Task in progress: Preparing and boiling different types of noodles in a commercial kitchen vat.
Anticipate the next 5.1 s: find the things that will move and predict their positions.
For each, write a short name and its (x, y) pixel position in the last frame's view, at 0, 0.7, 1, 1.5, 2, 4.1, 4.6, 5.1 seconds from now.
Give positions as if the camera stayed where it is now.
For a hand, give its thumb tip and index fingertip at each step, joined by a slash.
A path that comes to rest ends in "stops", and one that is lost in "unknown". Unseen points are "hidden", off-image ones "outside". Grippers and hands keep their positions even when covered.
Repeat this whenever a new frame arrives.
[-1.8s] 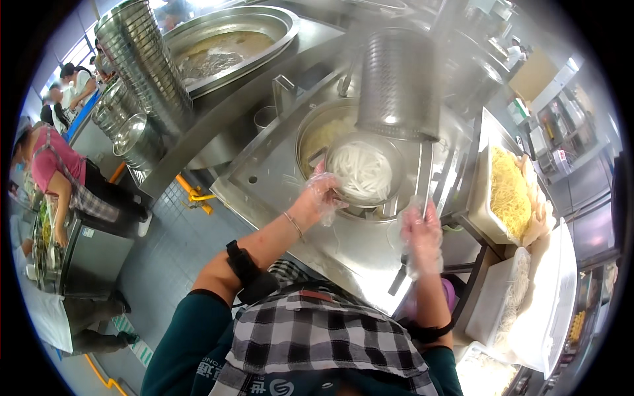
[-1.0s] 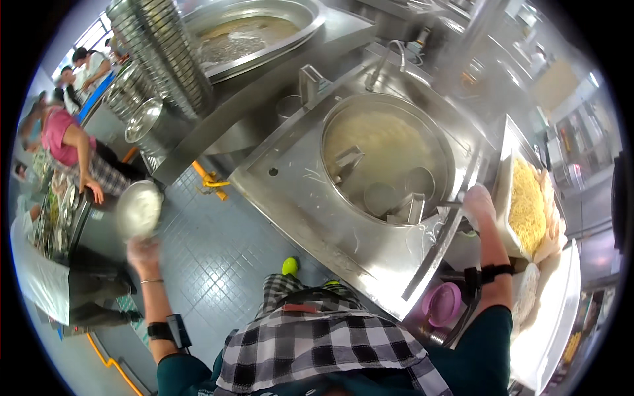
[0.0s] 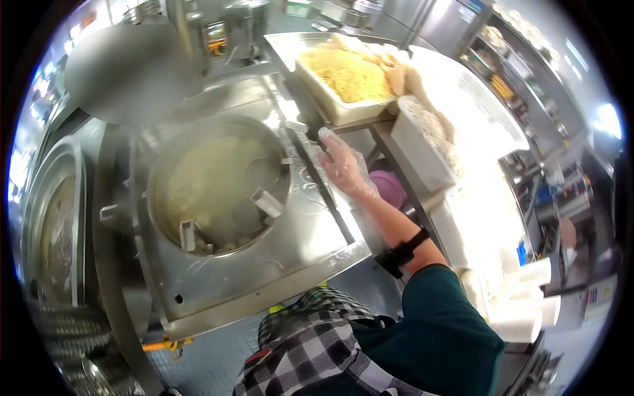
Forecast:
perforated steel noodle strainer: (201, 230) (201, 230) (201, 230) (201, 230) (201, 230) (201, 230) (201, 230) (212, 215)
white plastic basket of thin noodles: (468, 104) (486, 119) (480, 116) (492, 130) (474, 131) stops
handful of thin white noodles: hidden hidden hidden hidden hidden hidden (217, 146) (250, 188)
handful of thin white noodles: hidden hidden hidden hidden hidden (392, 30) (258, 145) (265, 155)
left hand: outside (388, 148)/(383, 144) (473, 113)/(465, 110) (436, 97)/(434, 100) (447, 101)/(439, 95) unknown
right hand: (322, 152)/(325, 134) (524, 157)/(529, 150) (523, 141)/(524, 138) (532, 171)/(529, 171) (501, 173)/(495, 151) (400, 23)/(388, 17) (267, 132)/(263, 125) (278, 150)/(277, 142)

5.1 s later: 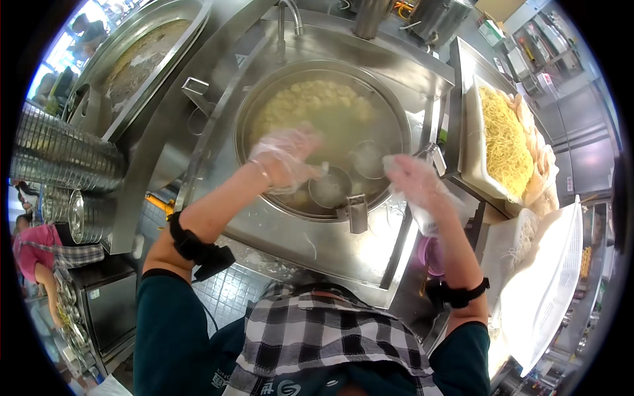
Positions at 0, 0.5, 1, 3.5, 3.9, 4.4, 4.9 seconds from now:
perforated steel noodle strainer: (330, 187) (334, 194) (341, 188) (345, 174) stops
perforated steel noodle strainer: (282, 174) (290, 174) stops
perforated steel noodle strainer: (200, 120) (200, 120) (200, 120) hidden hidden (499, 160) (564, 220)
handful of thin white noodles: hidden hidden hidden hidden hidden (549, 238) (603, 239)
left hand: (319, 169)/(314, 144) (265, 173)/(261, 164) (265, 172)/(259, 164) unknown
right hand: (386, 169)/(389, 155) (380, 210)/(383, 205) (375, 190)/(379, 186) (570, 311)/(578, 305) (568, 258)/(575, 247) (554, 227)/(558, 223) unknown

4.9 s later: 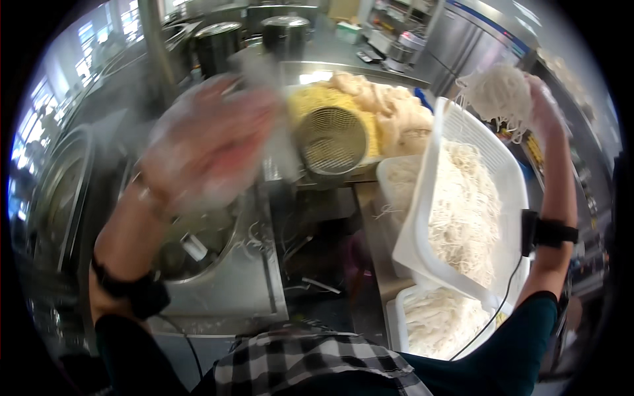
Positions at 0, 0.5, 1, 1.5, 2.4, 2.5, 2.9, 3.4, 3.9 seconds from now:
perforated steel noodle strainer: (332, 142) (152, 196) (108, 212) (139, 239) hidden hidden hidden hidden hidden
handful of thin white noodles: (497, 95) (124, 221) (99, 216) (139, 242) hidden hidden hidden hidden hidden
left hand: (235, 158)/(250, 127) (73, 122)/(85, 154) (71, 203)/(75, 207) (115, 250)/(114, 246) (106, 212)/(102, 201) (107, 217)/(104, 206) (262, 306)/(263, 304) (343, 359)/(341, 363) (414, 388)/(410, 390)
right hand: (521, 76)/(511, 73) (252, 53)/(263, 41) (202, 243)/(199, 239) (274, 334)/(276, 325) (280, 323)/(277, 323) (282, 327)/(276, 328) (306, 381)/(301, 381) (356, 394)/(351, 391) outside

